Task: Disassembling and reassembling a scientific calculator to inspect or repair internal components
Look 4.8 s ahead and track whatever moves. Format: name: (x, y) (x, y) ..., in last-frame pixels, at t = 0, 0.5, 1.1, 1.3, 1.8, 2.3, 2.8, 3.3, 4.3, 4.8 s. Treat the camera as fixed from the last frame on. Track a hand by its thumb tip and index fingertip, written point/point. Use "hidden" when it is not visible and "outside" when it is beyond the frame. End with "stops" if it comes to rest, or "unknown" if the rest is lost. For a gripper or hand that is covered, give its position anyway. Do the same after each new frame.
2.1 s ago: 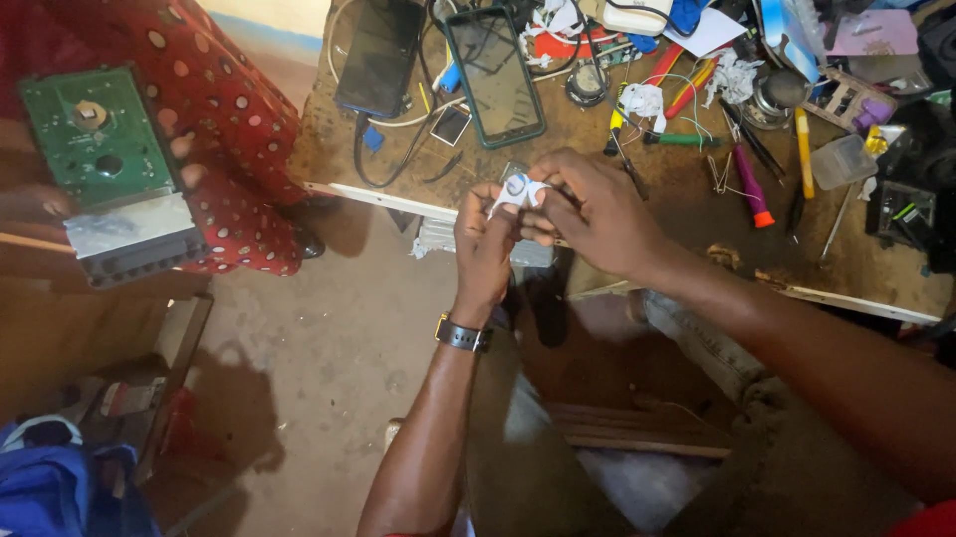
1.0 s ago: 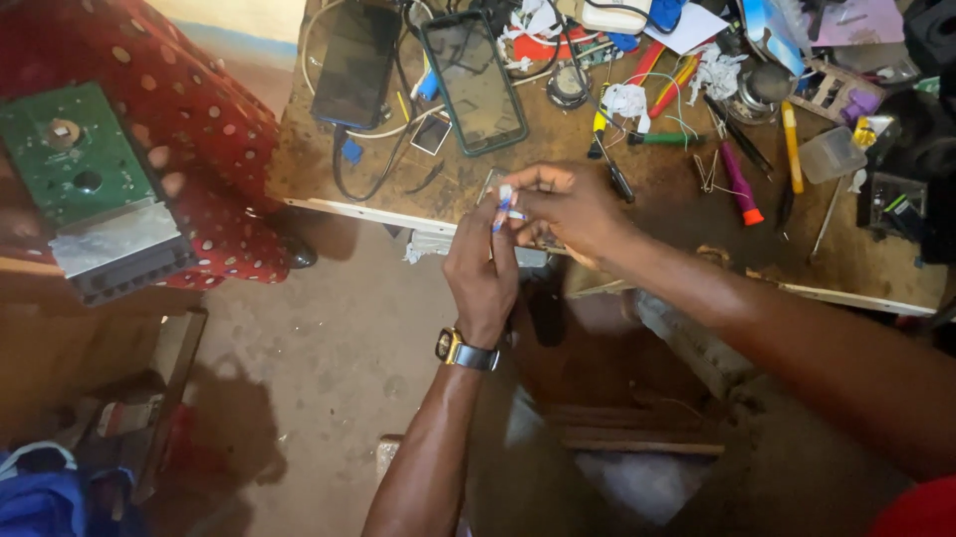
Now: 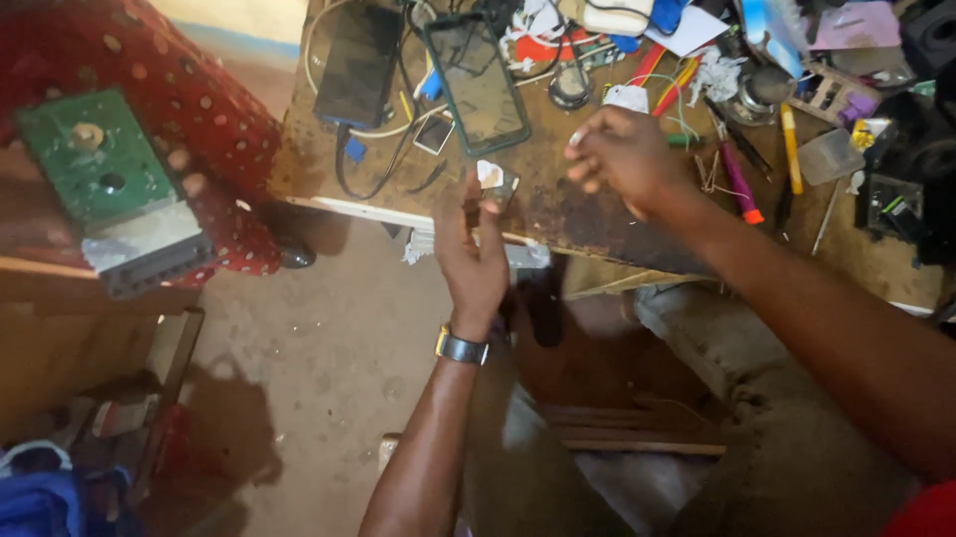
scientific calculator with exposed green circuit board: (115, 191) (115, 191) (173, 220) (157, 237) (243, 235) (457, 255) (491, 231) (543, 245) (578, 241) (576, 243)
silver button cell battery: (577, 139) (506, 195) hidden hidden hidden hidden hidden (619, 197) (597, 192) (588, 195)
thin rectangular metal plate: (140, 237) (140, 237) (163, 270) (142, 286) (263, 288) (477, 296) (511, 271) (547, 285) (578, 286) (577, 288)
left hand: (485, 203)/(468, 170) (400, 204)/(405, 195) (292, 218)/(302, 153) (322, 209)/(320, 161) (371, 273)/(418, 160) (420, 223)/(509, 182) (443, 220)/(513, 196) (537, 256)/(553, 223) (575, 291)/(562, 233) (582, 281)/(558, 216)
right hand: (581, 142)/(580, 136) (511, 188)/(496, 187) (341, 195)/(347, 205) (343, 214)/(350, 227) (409, 212)/(419, 221) (541, 248)/(549, 267) (534, 264)/(541, 277) (626, 207)/(606, 169) (606, 187)/(594, 176) (600, 186)/(590, 177)

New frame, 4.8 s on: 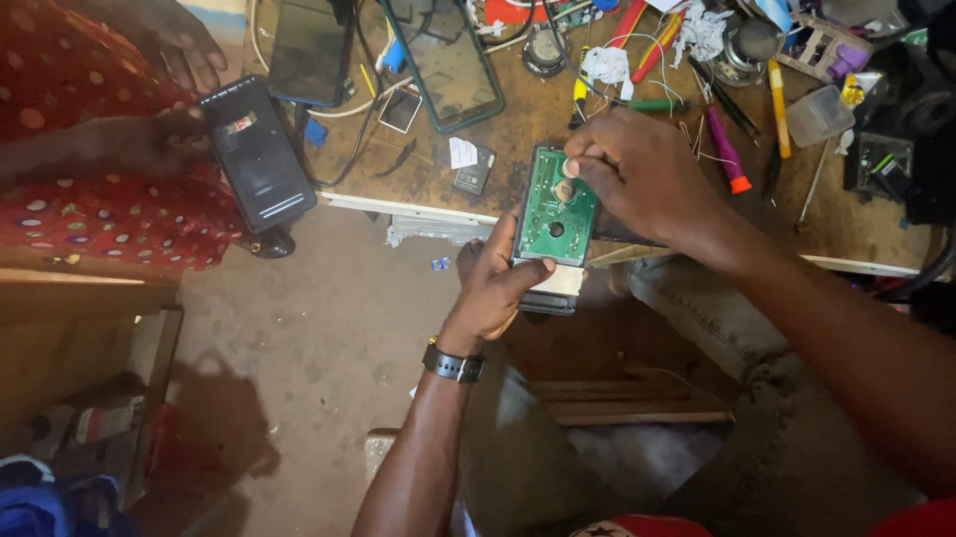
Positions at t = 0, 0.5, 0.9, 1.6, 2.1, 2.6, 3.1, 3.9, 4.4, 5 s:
scientific calculator with exposed green circuit board: (556, 230) (546, 225) (546, 227) (544, 225) (541, 225) (545, 221) (552, 227) (509, 224) (519, 245) (522, 266)
silver button cell battery: (571, 169) (564, 178) (567, 183) (561, 195) (557, 196) (551, 181) (556, 189) (518, 179) (536, 199) hidden
thin rectangular metal plate: (559, 279) (552, 274) (553, 275) (553, 274) (550, 273) (554, 270) (557, 278) (487, 267) (477, 276) (468, 286)
left hand: (567, 262)/(540, 193) (562, 250)/(540, 194) (563, 250)/(539, 191) (554, 251)/(535, 195) (550, 252)/(529, 193) (555, 250)/(540, 205) (568, 249)/(551, 190) (445, 199)/(499, 174) (422, 210)/(508, 182) (422, 211)/(521, 196)
right hand: (583, 158)/(572, 149) (575, 178)/(558, 167) (575, 181)/(559, 163) (567, 207)/(558, 169) (571, 197)/(558, 175) (565, 199)/(551, 167) (578, 197)/(555, 177) (516, 273)/(494, 273) (494, 301)/(490, 290) (496, 314)/(473, 292)

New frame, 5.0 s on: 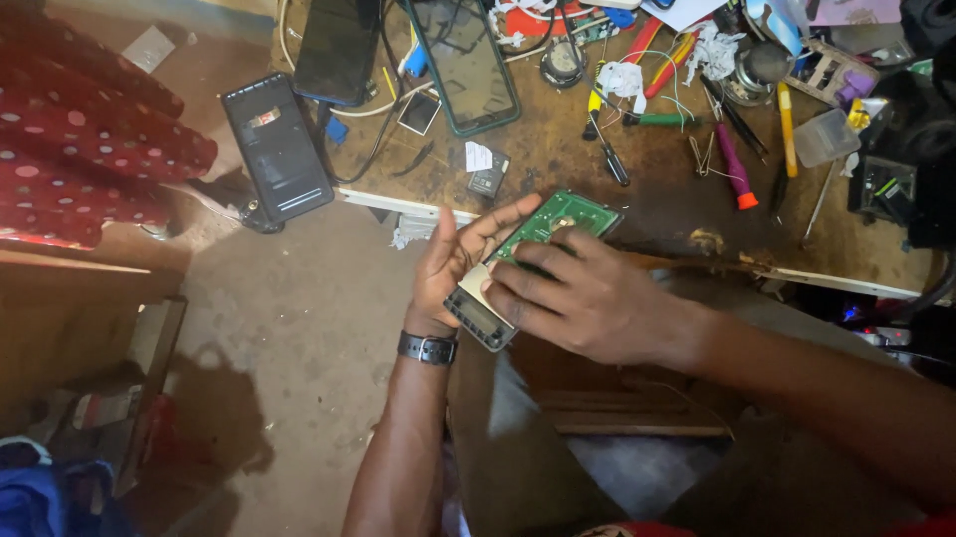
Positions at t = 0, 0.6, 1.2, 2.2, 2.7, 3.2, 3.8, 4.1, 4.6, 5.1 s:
scientific calculator with exposed green circuit board: (533, 268) (563, 252) (566, 211) (569, 214) (570, 212) (557, 213) (530, 224) (504, 234) (523, 248) (537, 257)
thin rectangular metal plate: (480, 285) hidden hidden hidden hidden hidden hidden (493, 195) (517, 209) (523, 223)
left hand: (437, 211)/(534, 202) (531, 253)/(546, 240) (534, 248)/(544, 255) (538, 240)/(554, 228) (544, 237)/(558, 224) (535, 229)/(538, 203) (507, 220)/(505, 174) (453, 208)/(535, 185) (468, 215)/(565, 231) (495, 230)/(562, 230)
right hand: (508, 312)/(486, 290) (554, 250)/(534, 223) (595, 165)/(599, 209) (580, 208)/(574, 207) (590, 210)/(589, 210) (569, 211)/(552, 188) (515, 248)/(519, 178) (519, 262)/(502, 200) (538, 219)/(548, 150) (532, 220)/(535, 171)

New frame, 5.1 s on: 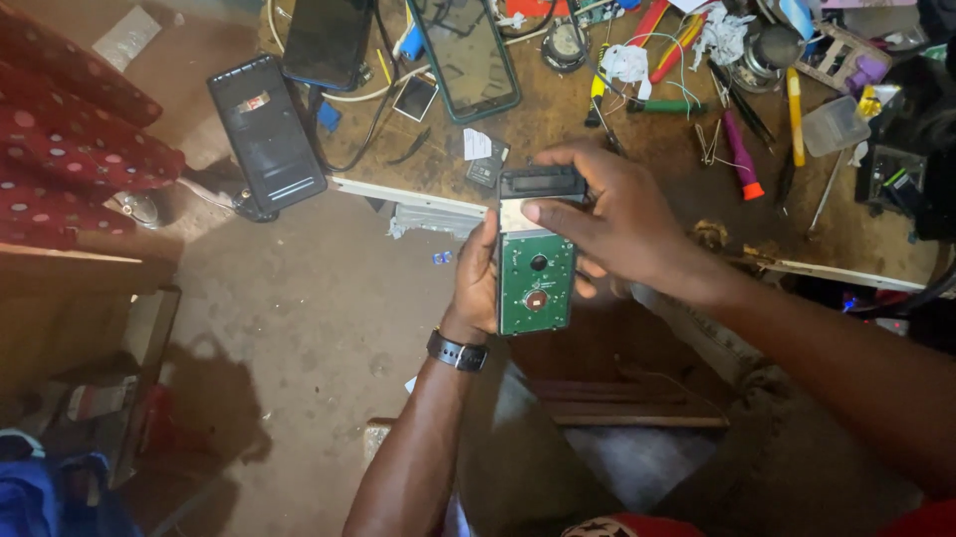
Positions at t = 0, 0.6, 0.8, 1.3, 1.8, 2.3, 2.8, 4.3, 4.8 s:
scientific calculator with exposed green circuit board: (538, 251) (535, 249) (527, 244) (500, 234) (505, 242) (478, 225) (474, 222) (494, 238) (502, 233)
silver button cell battery: (536, 301) (536, 301) (530, 295) (512, 280) (504, 275) (496, 269) (492, 267) hidden hidden
thin rectangular metal plate: (523, 215) (519, 212) (519, 204) (482, 190) (488, 193) (461, 181) (458, 181) (484, 203) hidden
left hand: (493, 222)/(563, 222) (487, 213)/(574, 223) (480, 208)/(563, 213) (444, 198)/(524, 180) (458, 199)/(521, 189) (414, 195)/(497, 170) (414, 196)/(511, 188) (444, 212)/(521, 176) (489, 230)/(510, 175)
right hand: (532, 212)/(536, 161) (536, 210)/(535, 160) (540, 202)/(545, 135) (526, 283)/(513, 274) (528, 301)/(528, 291) (522, 258)/(512, 246) (501, 306)/(493, 260) (512, 250)/(484, 216) (492, 283)/(508, 226)

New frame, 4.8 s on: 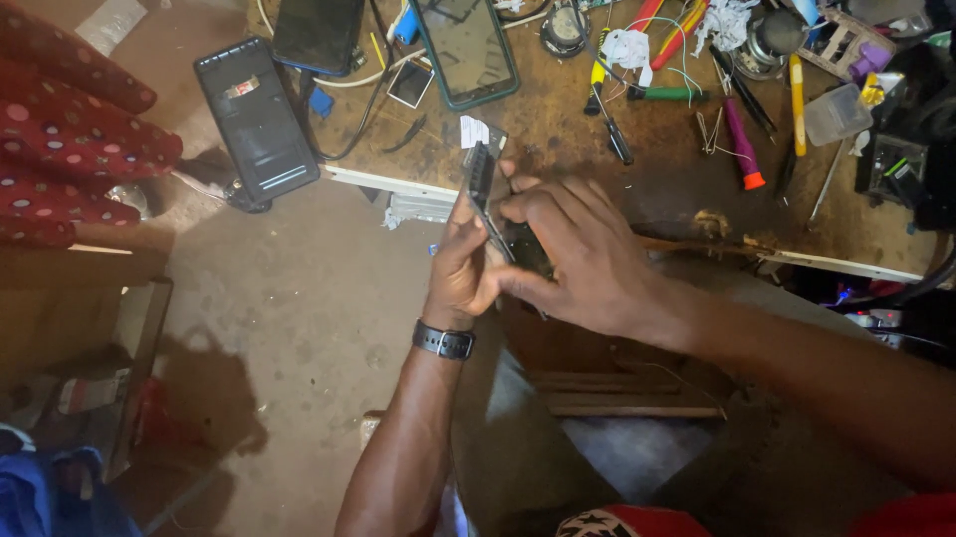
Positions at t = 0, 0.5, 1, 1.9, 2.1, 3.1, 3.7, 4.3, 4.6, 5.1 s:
scientific calculator with exposed green circuit board: (500, 224) (494, 224) (519, 211) (532, 208) stops
left hand: (487, 221)/(508, 165) (461, 197)/(474, 176) (464, 189)/(480, 162) (482, 189)/(484, 179) stops
right hand: (490, 275)/(507, 217) (509, 259)/(496, 226) (544, 218)/(536, 188) (563, 196)/(539, 179) (562, 190)/(549, 193) (548, 198)/(537, 196) (567, 199)/(556, 201) (556, 193)/(567, 210) (552, 187)/(567, 207) (553, 196)/(541, 201)

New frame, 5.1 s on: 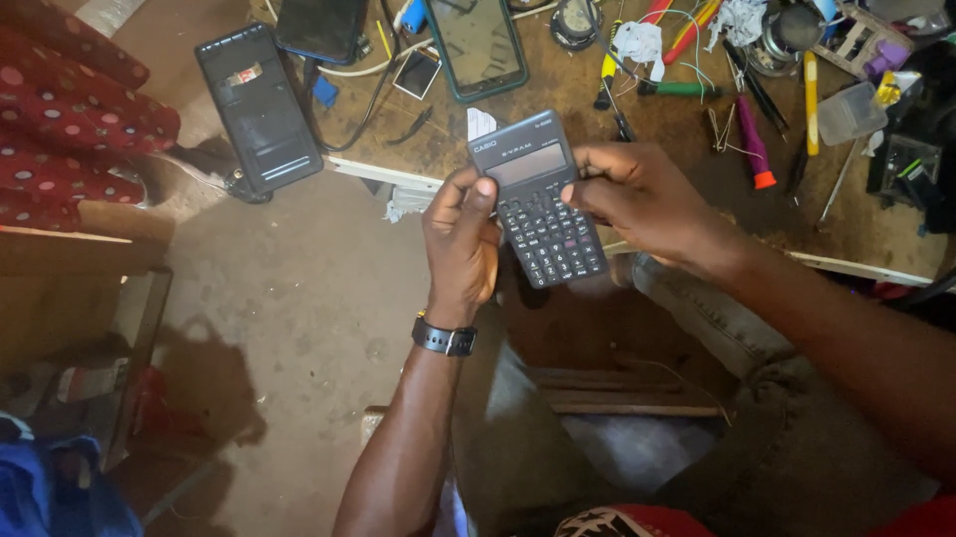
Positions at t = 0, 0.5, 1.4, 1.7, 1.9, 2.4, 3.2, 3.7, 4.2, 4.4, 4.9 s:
scientific calculator with exposed green circuit board: (538, 198) (528, 203) (517, 242) (522, 245) (523, 243) (526, 247) (485, 210) (494, 214) (505, 224) (513, 229) (514, 237)
silver button cell battery: hidden hidden (523, 298) (528, 301) (528, 300) (529, 305) (508, 261) (516, 267) (520, 279) (521, 291) (519, 298)
thin rectangular metal plate: hidden hidden (511, 203) (520, 205) (524, 205) (526, 211) (622, 131) (584, 144) hidden hidden hidden
left hand: (490, 179)/(493, 166) (480, 181)/(486, 155) (452, 202)/(550, 190) (457, 205)/(559, 190) (460, 201)/(557, 180) (460, 207)/(574, 220) (411, 191)/(516, 164) (424, 191)/(528, 166) (436, 192)/(542, 177) (440, 199)/(553, 203) (445, 203)/(557, 208)
right hand: (561, 191)/(549, 196) (548, 210)/(538, 189) (562, 221)/(553, 170) (556, 233)/(564, 177) (557, 233)/(572, 176) (562, 215)/(584, 204) (652, 129)/(640, 124) (608, 173)/(610, 164) (603, 149)/(591, 146) (563, 198)/(546, 179) (570, 199)/(556, 187)

